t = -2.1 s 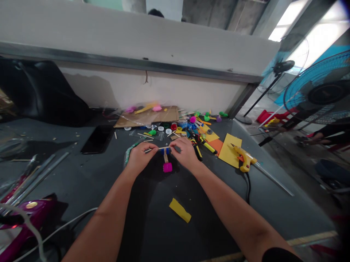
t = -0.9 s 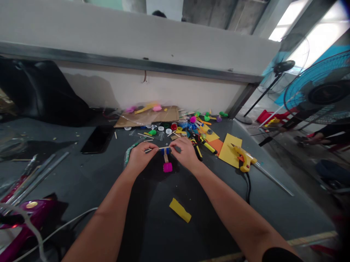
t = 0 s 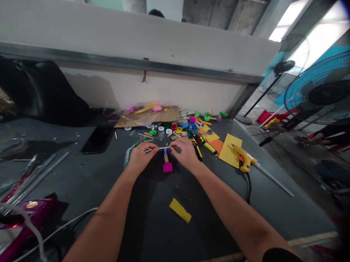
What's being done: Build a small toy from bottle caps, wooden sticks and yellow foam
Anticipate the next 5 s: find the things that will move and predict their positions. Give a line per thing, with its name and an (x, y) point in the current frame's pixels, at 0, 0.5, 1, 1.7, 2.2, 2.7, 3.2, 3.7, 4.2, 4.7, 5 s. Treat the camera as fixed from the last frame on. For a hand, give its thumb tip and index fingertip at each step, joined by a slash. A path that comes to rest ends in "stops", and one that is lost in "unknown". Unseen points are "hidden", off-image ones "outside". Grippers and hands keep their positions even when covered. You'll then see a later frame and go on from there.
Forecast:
yellow and black cutting pliers: (199, 143) (199, 143) (199, 143) (199, 143) (199, 143) (199, 143) (199, 143) (199, 143) (200, 164) (180, 185) (180, 182)
left hand: (157, 148)/(157, 149) (157, 149)/(157, 149) (157, 149)/(157, 149) (157, 148)/(157, 149) (164, 149)/(166, 147) (163, 149)/(163, 150) unknown
right hand: (172, 147)/(170, 148) (172, 147)/(170, 148) (172, 147)/(170, 148) (172, 148)/(170, 150) (169, 147)/(168, 149) (168, 148)/(167, 149) (246, 141)/(245, 142) (195, 152)/(207, 141) (205, 183)/(195, 169) (187, 208)/(178, 192) (186, 204)/(177, 187)

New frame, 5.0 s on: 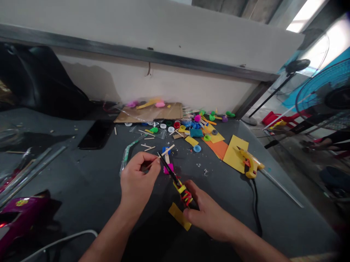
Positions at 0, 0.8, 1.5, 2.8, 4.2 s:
thin wooden stick: (163, 154) (166, 154) (170, 153) (179, 149) (179, 150)
yellow and black cutting pliers: (181, 188) (183, 189) (184, 189) (189, 184) (190, 182)
left hand: (157, 160)/(156, 162) (158, 163)/(163, 164) (159, 159)/(160, 171) (167, 155)/(168, 162) (168, 155)/(168, 158)
right hand: (188, 214)/(177, 193) (192, 213)/(182, 199) (192, 213)/(182, 197) (191, 205)/(186, 193) (193, 200)/(188, 189)

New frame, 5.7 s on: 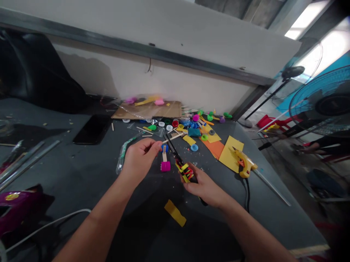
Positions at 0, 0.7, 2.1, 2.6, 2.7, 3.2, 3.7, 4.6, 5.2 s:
thin wooden stick: (172, 138) (179, 137) (180, 135) (181, 136) (181, 136) (183, 139) (183, 135) (183, 134) (168, 122)
yellow and black cutting pliers: (183, 168) (192, 163) (189, 146) (190, 148) (190, 147) (191, 150) (194, 146) (192, 145) (198, 143)
left hand: (160, 143)/(160, 151) (169, 142)/(168, 148) (173, 137)/(174, 143) (174, 137)/(174, 144) (174, 137)/(174, 144) (175, 140)/(174, 147) (176, 135)/(177, 142) (174, 135)/(177, 140) (167, 125)/(170, 129)
right hand: (186, 186)/(182, 177) (191, 185)/(187, 177) (191, 173)/(186, 166) (190, 175)/(186, 166) (190, 175)/(187, 167) (189, 177)/(186, 169) (193, 175)/(189, 165) (190, 174)/(185, 165) (195, 162)/(195, 156)

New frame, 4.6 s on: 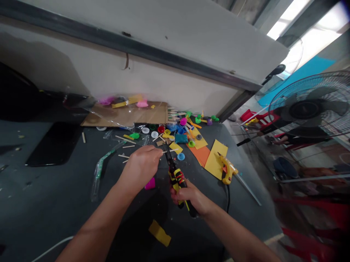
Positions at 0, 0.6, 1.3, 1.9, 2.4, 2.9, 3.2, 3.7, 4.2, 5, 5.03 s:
toy of blue and magenta caps joined by sticks: (150, 183) (150, 183) (150, 183) (147, 161) (142, 144) stops
thin wooden stick: (168, 151) (150, 141) (118, 157) (127, 160) (127, 161) (147, 172) (154, 175) (149, 171) (145, 173) (146, 167) (147, 167)
yellow and black cutting pliers: (177, 175) (184, 167) (175, 161) (177, 164) stops
small yellow foam strip: (176, 148) (176, 148) (176, 148) (176, 148) (176, 148) (176, 148) (176, 148) (176, 148) (155, 173) (145, 177) (145, 177)
left hand: (158, 154)/(162, 158) (149, 147)/(153, 149) (124, 154)/(122, 158) (128, 164)/(127, 167) (128, 161)/(129, 162) (150, 172)/(146, 174) (153, 178)/(154, 179) (145, 173)/(146, 165) (140, 169)/(142, 171) (140, 175)/(140, 175) (139, 174)/(138, 174)
right hand: (175, 197)/(171, 183) (181, 179)/(181, 170) (174, 172)/(183, 158) (152, 168)/(154, 155) (146, 151)/(150, 137) (145, 183)/(147, 165) (154, 187)/(158, 171) (175, 148)/(179, 146) (155, 171)/(156, 168) (148, 176)/(150, 179) (149, 175)/(150, 179)

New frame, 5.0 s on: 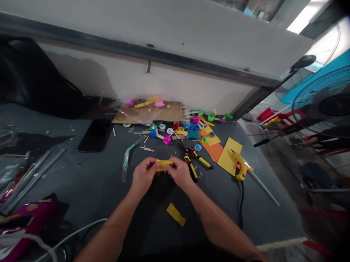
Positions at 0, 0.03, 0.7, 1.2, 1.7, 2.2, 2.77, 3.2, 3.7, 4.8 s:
thin wooden stick: (165, 156) (165, 156) (166, 151) (164, 153) (161, 154) (159, 156) (157, 158) (157, 160) (158, 158) (157, 161)
small yellow foam strip: (164, 164) (164, 165) (154, 156) (160, 158) (150, 160) (153, 167) (156, 166) (157, 167) (156, 166) (157, 170)
left hand: (160, 162)/(159, 163) (159, 162)/(158, 162) (148, 160)/(148, 158) (151, 160)/(153, 157) (148, 156)/(147, 157) (153, 159)/(157, 158) (154, 160)/(157, 156) (157, 161)/(157, 159) (154, 159)/(155, 158) (155, 160)/(154, 160)
right hand: (165, 164)/(167, 167) (166, 164)/(167, 167) (170, 154)/(170, 153) (166, 153)/(167, 157) (156, 163)/(158, 168) (163, 158)/(160, 157) (162, 159)/(159, 160) (162, 159)/(158, 161) (160, 159)/(160, 155) (161, 162)/(158, 162)

